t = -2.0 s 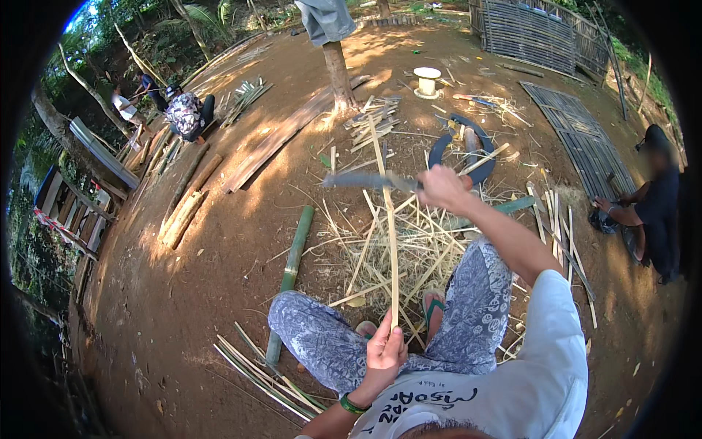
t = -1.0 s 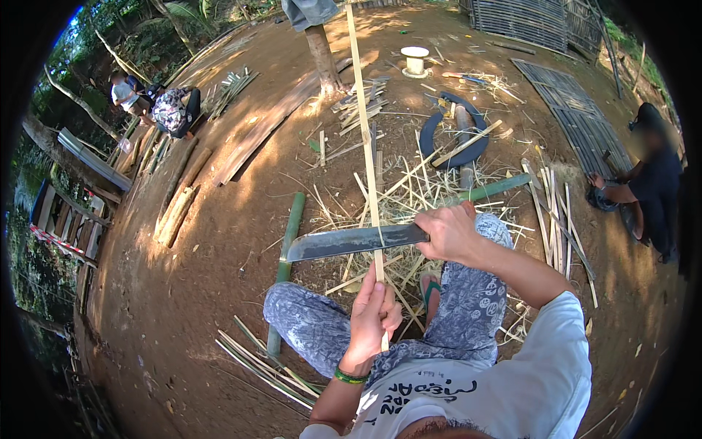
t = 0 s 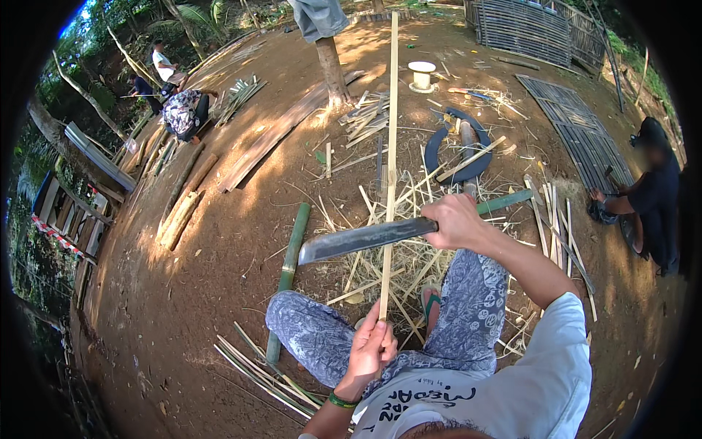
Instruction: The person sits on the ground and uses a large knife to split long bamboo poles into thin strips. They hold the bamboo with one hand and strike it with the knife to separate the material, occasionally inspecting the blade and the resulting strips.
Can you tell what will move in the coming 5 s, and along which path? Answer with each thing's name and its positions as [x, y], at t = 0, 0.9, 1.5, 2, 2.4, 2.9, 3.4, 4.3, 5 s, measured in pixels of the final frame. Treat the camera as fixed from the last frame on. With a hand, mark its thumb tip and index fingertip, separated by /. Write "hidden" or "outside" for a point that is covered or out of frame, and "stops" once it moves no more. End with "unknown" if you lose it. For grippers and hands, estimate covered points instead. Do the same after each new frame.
large machete knife: [382, 234] [480, 99] [547, 114] [530, 113] [491, 96] [460, 85] [486, 110] [495, 128] [528, 97]
long thin bamboo strip: [392, 181] [475, 189] [458, 230] [459, 225] [408, 209] [358, 157] [390, 165] [388, 170] [448, 177]
left hand: [381, 323]/[380, 298] [411, 327]/[419, 302] [374, 360]/[373, 341] [364, 364]/[362, 362] [331, 330]/[340, 337] [274, 238]/[271, 242] [312, 216]/[307, 220] [310, 215]/[305, 228] [393, 272]/[406, 265]
right hand: [433, 227]/[440, 227] [484, 173]/[494, 185] [531, 150]/[525, 160] [500, 143]/[500, 134] [461, 117]/[464, 112] [433, 91]/[441, 94] [461, 117]/[466, 125] [478, 130]/[478, 136] [521, 115]/[513, 129]

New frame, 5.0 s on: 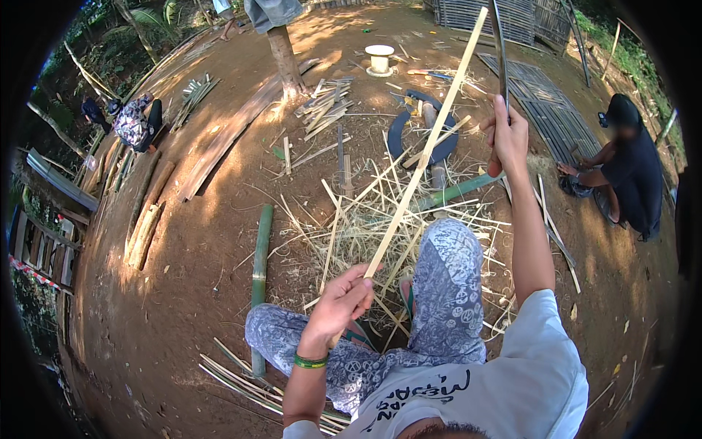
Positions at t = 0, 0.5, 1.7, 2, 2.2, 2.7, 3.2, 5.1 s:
large machete knife: [502, 79] [411, 291] [401, 287] [402, 284] [408, 266] [397, 290] [401, 261] [357, 230]
long thin bamboo strip: [419, 170] [423, 244] [421, 237] [423, 238] [427, 247] [421, 248] [425, 258] [367, 226]
left hand: [369, 281]/[382, 270] [409, 296]/[419, 304] [414, 293]/[424, 282] [411, 305]/[419, 289] [413, 321]/[419, 301] [413, 300]/[421, 285] [409, 334]/[413, 314] [372, 282]/[366, 241]
right hand: [495, 99]/[486, 113] [433, 319]/[444, 282] [423, 302]/[435, 249] [422, 299]/[436, 250] [431, 286]/[444, 244] [417, 306]/[435, 252] [429, 285]/[446, 240] [393, 250]/[404, 187]

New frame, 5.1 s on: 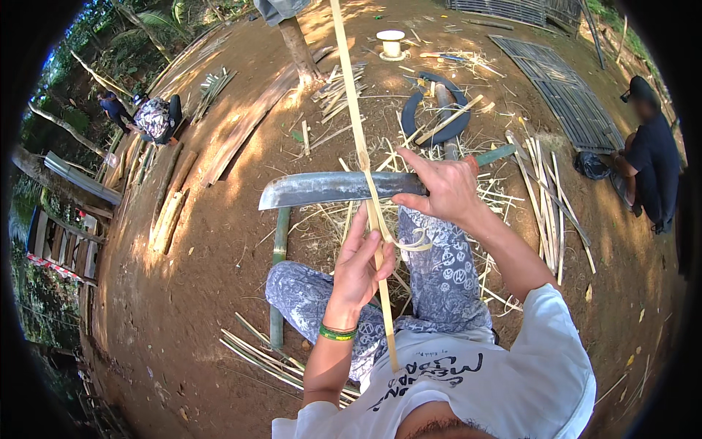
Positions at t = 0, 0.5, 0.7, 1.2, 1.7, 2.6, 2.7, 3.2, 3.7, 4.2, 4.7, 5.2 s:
large machete knife: [360, 185] [339, 168] [343, 169] [331, 220] [340, 241] [338, 223] [332, 224] [357, 188] [400, 125] [374, 131] [417, 98] [400, 203]
long thin bamboo strip: [369, 181] [354, 165] [361, 177] [330, 244] [327, 257] [319, 237] [320, 239] [323, 213] [350, 198] [360, 199] [390, 186] [435, 196]
left hand: [373, 231]/[369, 197] [358, 209]/[357, 185] [361, 211]/[360, 185] [321, 237]/[335, 229] [255, 278]/[305, 278] [229, 292]/[278, 278] [241, 275]/[288, 267] [194, 304]/[244, 297] [228, 326]/[238, 296] [318, 258]/[340, 235] [378, 211]/[384, 191] [423, 222]/[433, 226]
right hand: [392, 203]/[401, 147] [371, 189]/[379, 144] [370, 177]/[376, 142] [349, 232]/[361, 230] [356, 260]/[359, 273] [362, 246]/[364, 251] [356, 246]/[357, 252] [362, 221]/[352, 230] [370, 155]/[378, 173] [356, 182]/[364, 189] [439, 146]/[439, 144] [428, 225]/[440, 196]

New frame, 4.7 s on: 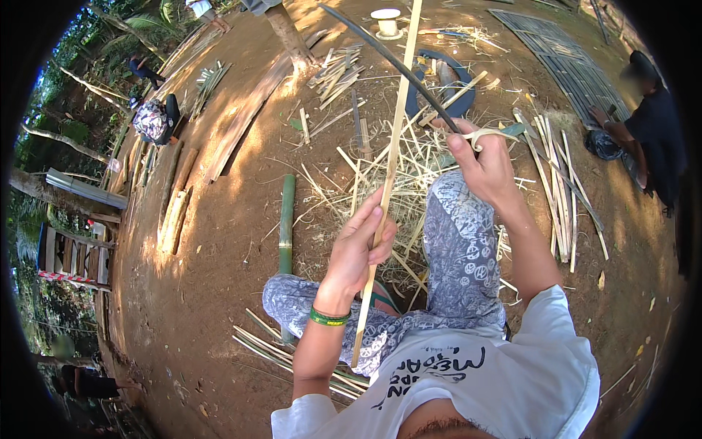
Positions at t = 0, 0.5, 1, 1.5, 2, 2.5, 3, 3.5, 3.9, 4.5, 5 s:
large machete knife: [415, 81] [402, 198] [395, 218] [395, 194] [376, 189] [403, 160] [405, 183] [417, 127] [399, 205] [399, 216] [418, 154]
long thin bamboo strip: [389, 181] [441, 189] [433, 196] [398, 178] [395, 169] [425, 176] [420, 167] [417, 171] [423, 201] [424, 212] [396, 202]
left hand: [377, 211]/[384, 187] [428, 219]/[439, 223] [420, 236]/[429, 248] [392, 220]/[403, 201] [393, 211]/[398, 214] [416, 205]/[428, 190] [415, 212]/[411, 184] [407, 225]/[408, 197] [409, 228]/[420, 219] [421, 232]/[430, 237] [391, 256]/[407, 254]
right hand: [442, 136]/[442, 132] [434, 221]/[446, 188] [428, 235]/[441, 189] [429, 209]/[452, 185] [410, 203]/[439, 183] [434, 177]/[462, 169] [442, 188]/[467, 175] [443, 155]/[469, 155] [433, 221]/[456, 207] [426, 233]/[434, 189] [450, 180]/[464, 149]

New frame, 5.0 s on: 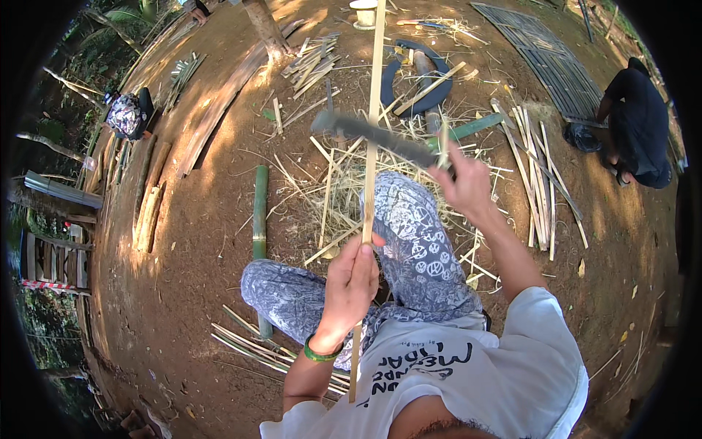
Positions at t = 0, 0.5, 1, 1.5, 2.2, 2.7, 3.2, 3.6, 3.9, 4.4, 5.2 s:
large machete knife: [393, 143] [365, 200] [363, 213] [311, 132] [220, 128] [330, 213] [336, 226] [343, 230] [357, 200] [346, 222] [401, 158]
long thin bamboo strip: [370, 192] [387, 199] [395, 203] [332, 172] [214, 268] [353, 218] [367, 219] [369, 223] [369, 223] [369, 213] [369, 229]
left hand: [367, 247]/[383, 246] [384, 223]/[398, 234] [392, 226]/[404, 235] [336, 223]/[349, 220] [225, 286]/[233, 275] [353, 236]/[370, 246] [369, 233]/[382, 244] [372, 241]/[382, 256] [371, 252]/[382, 261] [370, 233]/[381, 249] [369, 276]/[373, 270]
right hand: [426, 169]/[441, 138] [399, 218]/[410, 182] [398, 225]/[409, 182] [344, 184]/[351, 177] [264, 150]/[262, 171] [373, 223]/[377, 200] [375, 233]/[378, 189] [378, 227]/[381, 185] [390, 216]/[394, 179] [379, 231]/[383, 185] [418, 187]/[405, 180]

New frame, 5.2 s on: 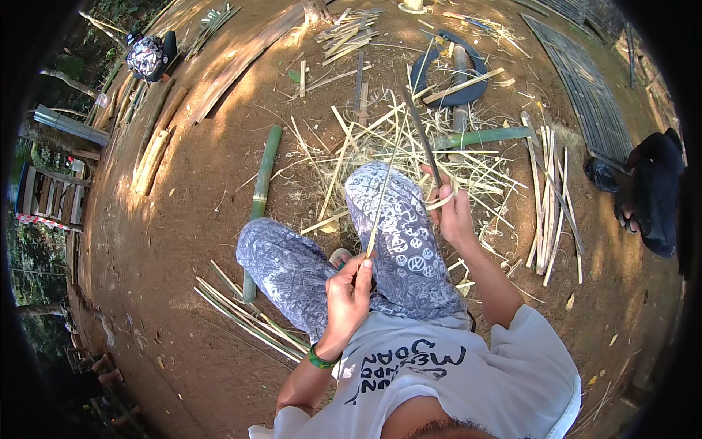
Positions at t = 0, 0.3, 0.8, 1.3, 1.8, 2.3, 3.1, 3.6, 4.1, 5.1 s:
large machete knife: [427, 148] [436, 133] [357, 209] [356, 217] [355, 222] [353, 214] [412, 144] [360, 205] [362, 213] [389, 173]
long thin bamboo strip: [378, 214] [381, 208] [382, 204] [382, 206] [380, 210] [378, 212] [378, 228] [383, 209] [382, 218] [365, 267]
left hand: [369, 263]/[373, 257] [370, 264]/[372, 257] [376, 229]/[390, 224] [374, 230]/[384, 237] [371, 236]/[384, 241] [368, 245]/[373, 225] [363, 276]/[369, 256] [378, 233]/[392, 224] [374, 257]/[385, 241] [343, 333]/[353, 317]
right hand: [438, 183]/[425, 172] [453, 179]/[431, 168] [395, 227]/[406, 186] [389, 232]/[402, 180] [385, 238]/[400, 183] [386, 232]/[400, 182] [429, 181]/[431, 166] [388, 224]/[405, 174] [389, 229]/[405, 175] [412, 199]/[435, 170]

